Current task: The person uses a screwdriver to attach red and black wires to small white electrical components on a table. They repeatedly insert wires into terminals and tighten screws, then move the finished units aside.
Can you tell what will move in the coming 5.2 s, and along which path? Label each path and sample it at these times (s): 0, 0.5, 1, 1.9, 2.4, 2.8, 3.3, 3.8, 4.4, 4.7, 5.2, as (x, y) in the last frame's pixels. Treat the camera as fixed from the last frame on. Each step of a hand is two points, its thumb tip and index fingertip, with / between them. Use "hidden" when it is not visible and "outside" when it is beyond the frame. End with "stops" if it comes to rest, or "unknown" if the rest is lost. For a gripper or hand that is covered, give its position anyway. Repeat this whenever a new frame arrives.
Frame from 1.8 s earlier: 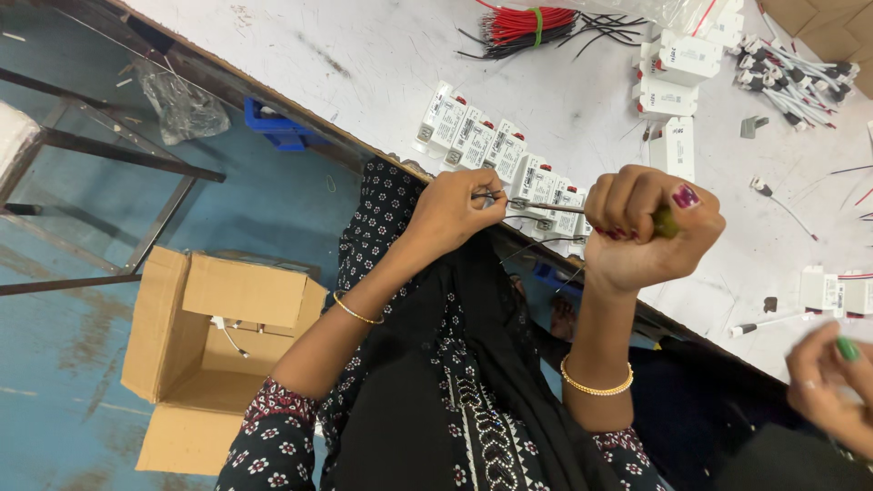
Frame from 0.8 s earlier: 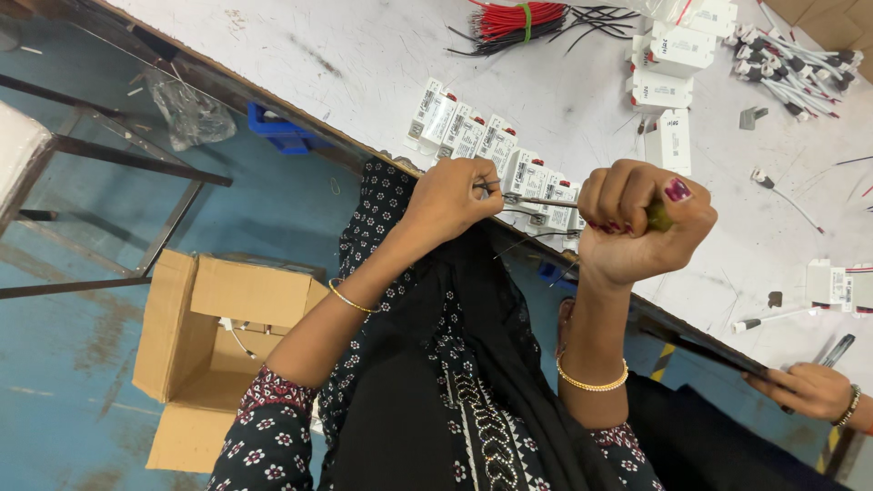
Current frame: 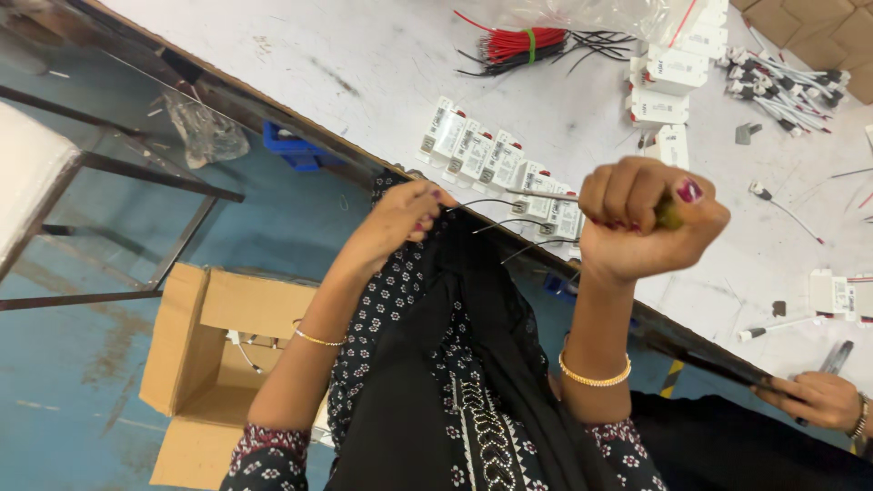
screwdriver with yellow-green handle: (608, 205) (553, 185) (572, 193) (570, 190) (567, 197) (575, 203) (578, 205) (523, 165) (543, 174) stops
short black wire: hidden hidden hidden hidden hidden hidden hidden (427, 152) (443, 180) stops
left hand: (437, 196)/(450, 206) (423, 197)/(453, 175) (469, 195)/(466, 190) (474, 193)/(470, 186) (484, 194)/(476, 189) (485, 198)/(478, 192) (450, 179)/(465, 173) (422, 165)/(424, 141) (445, 189)/(447, 183) (447, 186)/(448, 182) (451, 183)/(449, 181)
right hand: (693, 186)/(649, 224) (597, 165)/(591, 205) (635, 162)/(613, 213) (639, 158)/(616, 212) (632, 174)/(609, 218) (636, 179)/(611, 223) (656, 180)/(621, 220) (572, 132)/(559, 178) (605, 136)/(589, 186) (600, 132)/(585, 182) (594, 135)/(577, 187)

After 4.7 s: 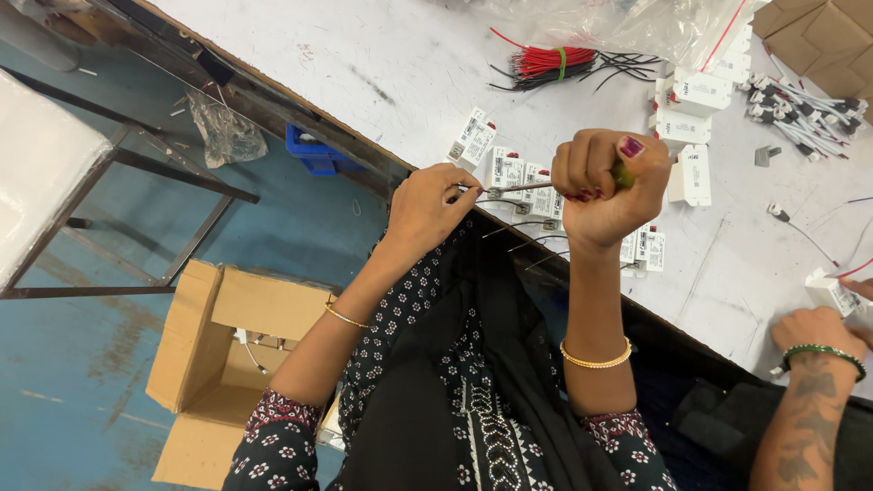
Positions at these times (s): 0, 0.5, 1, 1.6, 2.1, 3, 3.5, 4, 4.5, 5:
screwdriver with yellow-green handle: (576, 181) (570, 183) (568, 200) (744, 310) (778, 312) (541, 129) (547, 133) (544, 135) (533, 130) (533, 129)
short black wire: hidden hidden hidden hidden (651, 74) (427, 132) (424, 129) (439, 146) (440, 148) (445, 151)
left hand: (476, 192)/(476, 189) (479, 190)/(476, 188) (486, 194)/(478, 191) (616, 119)/(610, 106) (657, 63)/(673, 48) (431, 128)/(429, 121) (417, 121)/(429, 110) (435, 142)/(432, 140) (438, 143)/(434, 141) (443, 146)/(439, 145)
right hand: (635, 143)/(616, 191) (629, 146)/(608, 195) (624, 176)/(602, 215) outside/(826, 354) outside/(848, 351) (607, 87)/(577, 138) (614, 96)/(592, 145) (615, 92)/(591, 142) (599, 86)/(579, 139) (595, 86)/(581, 138)

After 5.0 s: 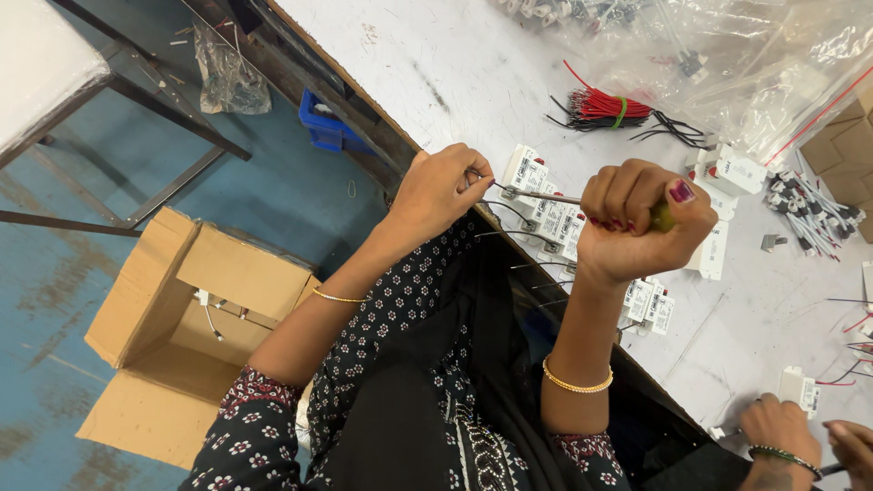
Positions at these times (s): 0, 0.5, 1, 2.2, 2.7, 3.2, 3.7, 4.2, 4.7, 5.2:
screwdriver with yellow-green handle: (606, 207) (601, 204) (721, 309) (687, 249) (701, 257) (689, 221) (803, 419) (762, 404) (758, 399) (755, 395)
banded bundle of red and black wires: (612, 112) (612, 112) (612, 112) (687, 147) (697, 170) (649, 155) (625, 166) stops
small bunch of red wires: hidden hidden hidden hidden (707, 135) (620, 38) (621, 312) (640, 331) (643, 335) (651, 340)
left hand: (492, 183)/(486, 180) (498, 186)/(492, 186) (532, 148)/(521, 142) (717, 139)/(721, 126) (722, 124)/(728, 117) outside (628, 333)/(622, 326) (646, 352)/(637, 342) (640, 348)/(631, 338) (642, 346)/(635, 343)
right hand: (689, 190)/(651, 228) (678, 181)/(645, 222) outside/(785, 353) (673, 183)/(687, 177) (698, 180)/(697, 195) (629, 180)/(661, 176) outside (866, 434)/(814, 437) (860, 414)/(813, 428) (842, 407)/(801, 424)

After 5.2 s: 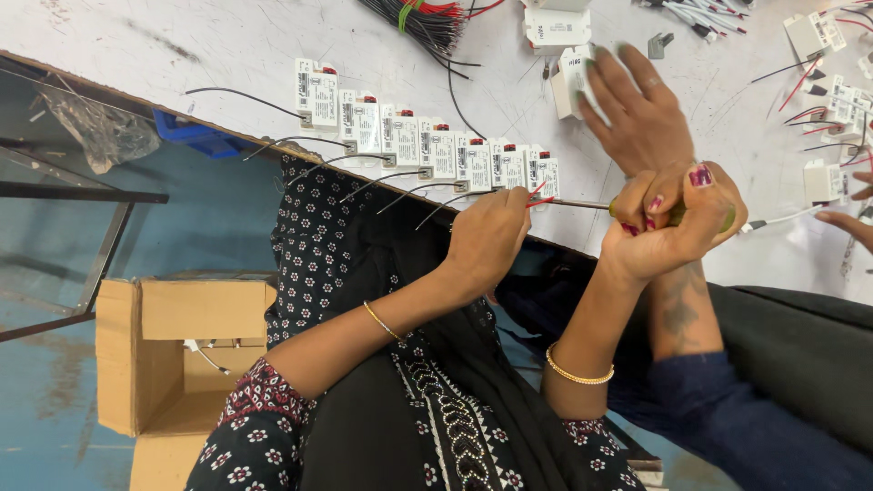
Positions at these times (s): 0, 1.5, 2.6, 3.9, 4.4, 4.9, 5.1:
screwdriver with yellow-green handle: (625, 209) (595, 196) (589, 184) (555, 176) stops
small bunch of red wires: (532, 199) (482, 183) (499, 187) (444, 183) stops
left hand: (526, 210)/(518, 209) (489, 198)/(478, 191) (494, 203)/(490, 189) (451, 187)/(447, 177) stops
right hand: (708, 178)/(682, 217) (649, 160)/(646, 171) (641, 137)/(647, 148) (614, 113)/(604, 151) (595, 120)/(598, 145) (603, 119)/(591, 161) (599, 126)/(592, 170)

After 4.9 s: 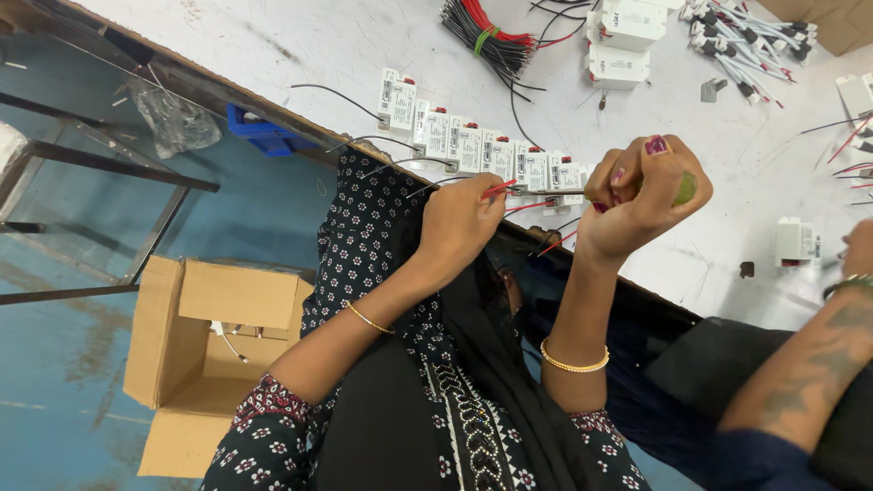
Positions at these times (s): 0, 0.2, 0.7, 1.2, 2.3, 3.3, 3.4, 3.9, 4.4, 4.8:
screwdriver with yellow-green handle: (606, 191) (607, 193) (609, 190) (610, 191) (615, 181) (604, 288) (603, 291) (578, 305) (663, 245) (624, 197)
small bunch of red wires: (496, 191) (501, 193) (505, 190) (505, 199) (523, 187) (500, 233) (500, 235) (508, 240) (500, 193) (506, 184)
left hand: (503, 195)/(500, 187) (507, 198)/(503, 190) (509, 192)/(510, 184) (509, 201)/(512, 193) (520, 190)/(518, 187) (529, 252)/(532, 239) (530, 258)/(531, 247) (534, 263)/(536, 262) (513, 198)/(511, 187) (509, 190)/(507, 182)
right hand: (662, 144)/(645, 181) (658, 149)/(646, 189) (665, 142)/(651, 187) (671, 141)/(652, 189) (673, 133)/(677, 143) (556, 256)/(559, 240) (555, 264)/(559, 246) (567, 269)/(560, 264) (770, 214)/(743, 214) (697, 154)/(684, 152)

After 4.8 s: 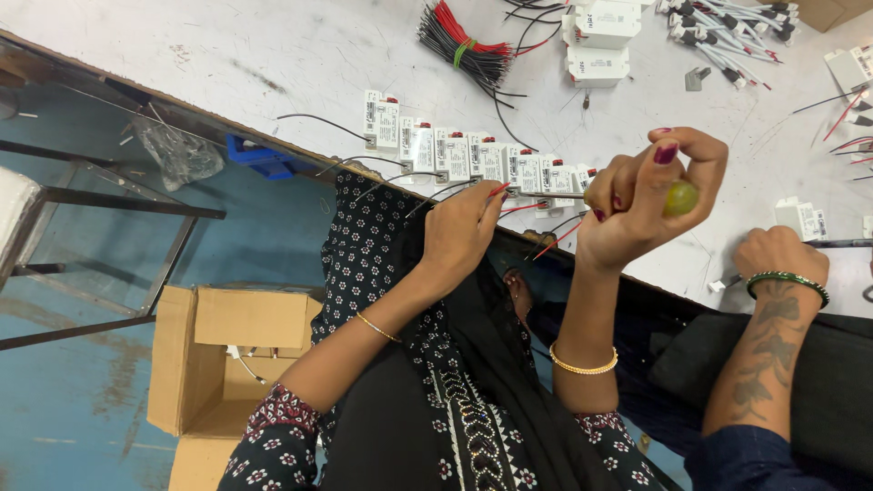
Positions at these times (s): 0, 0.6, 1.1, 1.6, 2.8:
screwdriver with yellow-green handle: (608, 196) (592, 193) (597, 190) (596, 191) (590, 177)
small bunch of red wires: (498, 191) (495, 192) (497, 193) (502, 196) (447, 183)
left hand: (500, 197)/(499, 189) (498, 197)/(497, 187) (501, 195)/(498, 189) (507, 197)/(504, 191) (449, 189)/(452, 178)
right hand: (673, 149)/(662, 148) (638, 140)/(638, 144) (646, 131)/(645, 144) (643, 135)/(642, 147) (648, 121)/(646, 128)

